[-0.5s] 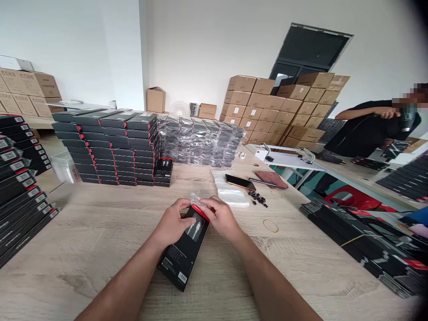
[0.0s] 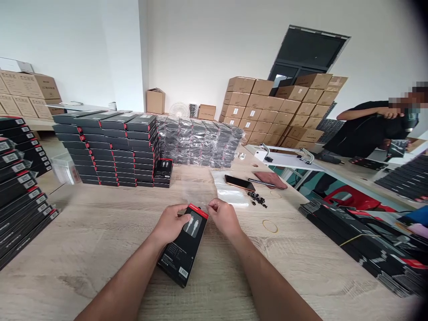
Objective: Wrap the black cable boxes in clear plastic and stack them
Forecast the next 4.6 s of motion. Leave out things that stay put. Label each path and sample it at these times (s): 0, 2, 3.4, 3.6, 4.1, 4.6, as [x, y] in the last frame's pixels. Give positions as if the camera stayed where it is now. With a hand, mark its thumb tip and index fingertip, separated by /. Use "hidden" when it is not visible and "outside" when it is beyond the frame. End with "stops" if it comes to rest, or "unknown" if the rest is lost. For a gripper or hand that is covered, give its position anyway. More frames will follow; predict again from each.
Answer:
black cable box with red top: [184, 245] [196, 217] [39, 252] stops
clear plastic bag: [199, 196] [196, 215] [37, 255] stops
black cable box with red top: [163, 167] [163, 167] [163, 167] [163, 167] [163, 167] [166, 177]
left hand: [191, 216]/[192, 205] [193, 229]/[193, 217] outside [48, 267]/[39, 276] [171, 190]/[169, 192] [154, 184]/[158, 187]
right hand: [209, 206]/[210, 211] [207, 209]/[204, 202] [199, 211]/[197, 210] [200, 210]/[197, 209] [188, 194]/[184, 191] [172, 192]/[163, 181]

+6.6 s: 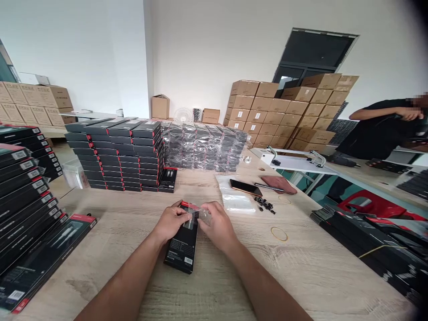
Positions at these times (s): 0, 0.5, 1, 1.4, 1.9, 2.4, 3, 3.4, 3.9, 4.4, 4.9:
black cable box with red top: [184, 237] [181, 243] [183, 248] [181, 246] [182, 245] [183, 249] [181, 249] [183, 252] [185, 244] [194, 225] [199, 218]
clear plastic bag: [199, 214] [205, 205] [195, 205] [195, 203] [197, 203] [199, 207] [199, 207] [200, 209] [198, 203] [201, 187] [201, 205]
left hand: [192, 213]/[192, 216] [190, 221]/[188, 204] [191, 226]/[189, 210] [191, 223]/[192, 206] [191, 221]/[193, 207] [193, 226]/[196, 211] [193, 225]/[195, 210] [194, 227]/[198, 214] [194, 219]/[193, 205] [195, 205]/[188, 196] unknown
right hand: [204, 216]/[202, 208] [213, 204]/[212, 207] [205, 209]/[200, 209] [204, 210]/[197, 208] [208, 210]/[209, 211] [210, 212]/[211, 209] [209, 218]/[213, 211] [211, 212]/[213, 211] [211, 216]/[209, 219] [212, 202]/[213, 206] [201, 223]/[198, 212]

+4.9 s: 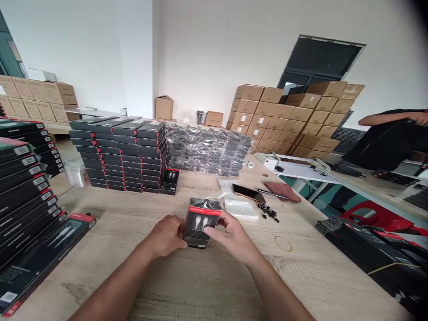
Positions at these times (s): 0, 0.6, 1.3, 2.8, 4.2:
black cable box with red top: [201, 224] [204, 219] [143, 221] [51, 234] [42, 243]
clear plastic bag: [204, 210] [204, 217] [138, 230] [46, 240] [39, 246]
black cable box with red top: [171, 180] [171, 180] [171, 180] [171, 180] [178, 187]
right hand: [203, 230]/[201, 217] [215, 213]/[211, 207] [201, 218]/[198, 216] [199, 225]/[196, 224] [177, 193]/[185, 186]

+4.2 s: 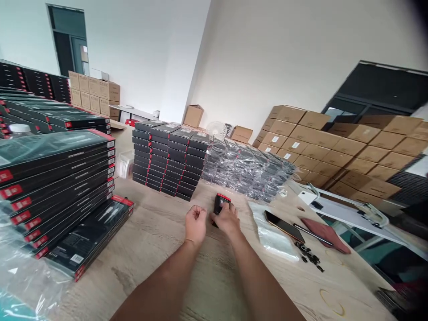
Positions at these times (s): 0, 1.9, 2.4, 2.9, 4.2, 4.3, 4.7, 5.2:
black cable box with red top: [221, 207] [237, 262] [237, 275] [233, 275] [240, 284] [240, 288] [246, 314] [238, 300]
clear plastic bag: hidden hidden [272, 234] hidden [246, 244] [246, 244] [245, 246] [239, 241]
left hand: [206, 207]/[203, 217] [223, 228]/[219, 223] [227, 238]/[220, 223] [226, 239]/[224, 225] [238, 246]/[233, 249] [237, 247]/[233, 243] [244, 269]/[233, 244] [239, 262]/[229, 239]
right hand: [213, 211]/[220, 204] [249, 256]/[238, 241] [275, 240]/[281, 248] unknown

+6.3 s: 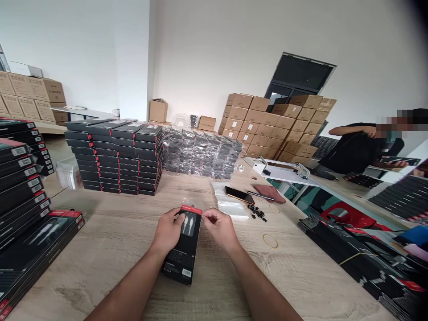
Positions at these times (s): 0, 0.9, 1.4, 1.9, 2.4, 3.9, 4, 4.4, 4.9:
black cable box with red top: [183, 244] [196, 226] [212, 211] [193, 212] [25, 245] [34, 243] stops
clear plastic bag: [194, 204] [197, 219] [209, 217] [190, 217] [16, 253] [31, 246] stops
black cable box with red top: [149, 130] [149, 130] [149, 130] [149, 130] [149, 130] [155, 143] [159, 148] [179, 231] [187, 237]
left hand: [185, 214]/[186, 208] [191, 242]/[193, 226] [197, 244]/[196, 232] [181, 239]/[178, 247] outside [160, 191]/[171, 197] [156, 190]/[171, 195] [181, 211]/[182, 208] [188, 214]/[181, 196]
right hand: [203, 215]/[203, 219] [201, 239]/[195, 226] [224, 203]/[221, 200] [213, 208]/[208, 208] [191, 226]/[188, 227] [160, 161]/[148, 147] [163, 170]/[150, 157] [216, 211]/[211, 208] unknown

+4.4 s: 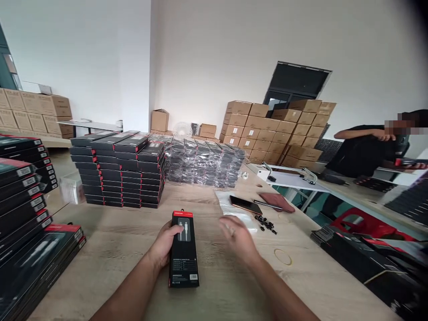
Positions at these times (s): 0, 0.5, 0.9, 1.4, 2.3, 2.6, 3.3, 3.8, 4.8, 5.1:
black cable box with red top: [183, 249] [193, 254] [192, 258] [193, 256] [192, 257] [188, 267] [188, 281] [189, 278] [189, 279] [189, 274]
clear plastic bag: hidden hidden [230, 211] [233, 207] [229, 211] [200, 226] [204, 230] [201, 228] [200, 226] [211, 236]
left hand: [185, 226]/[186, 222] [192, 229]/[184, 209] [192, 233]/[195, 224] [192, 231]/[195, 227] [192, 225]/[196, 231] [195, 231]/[195, 235] [202, 239]/[202, 243] [198, 235]/[201, 239] [195, 237]/[199, 246] [193, 237]/[193, 222]

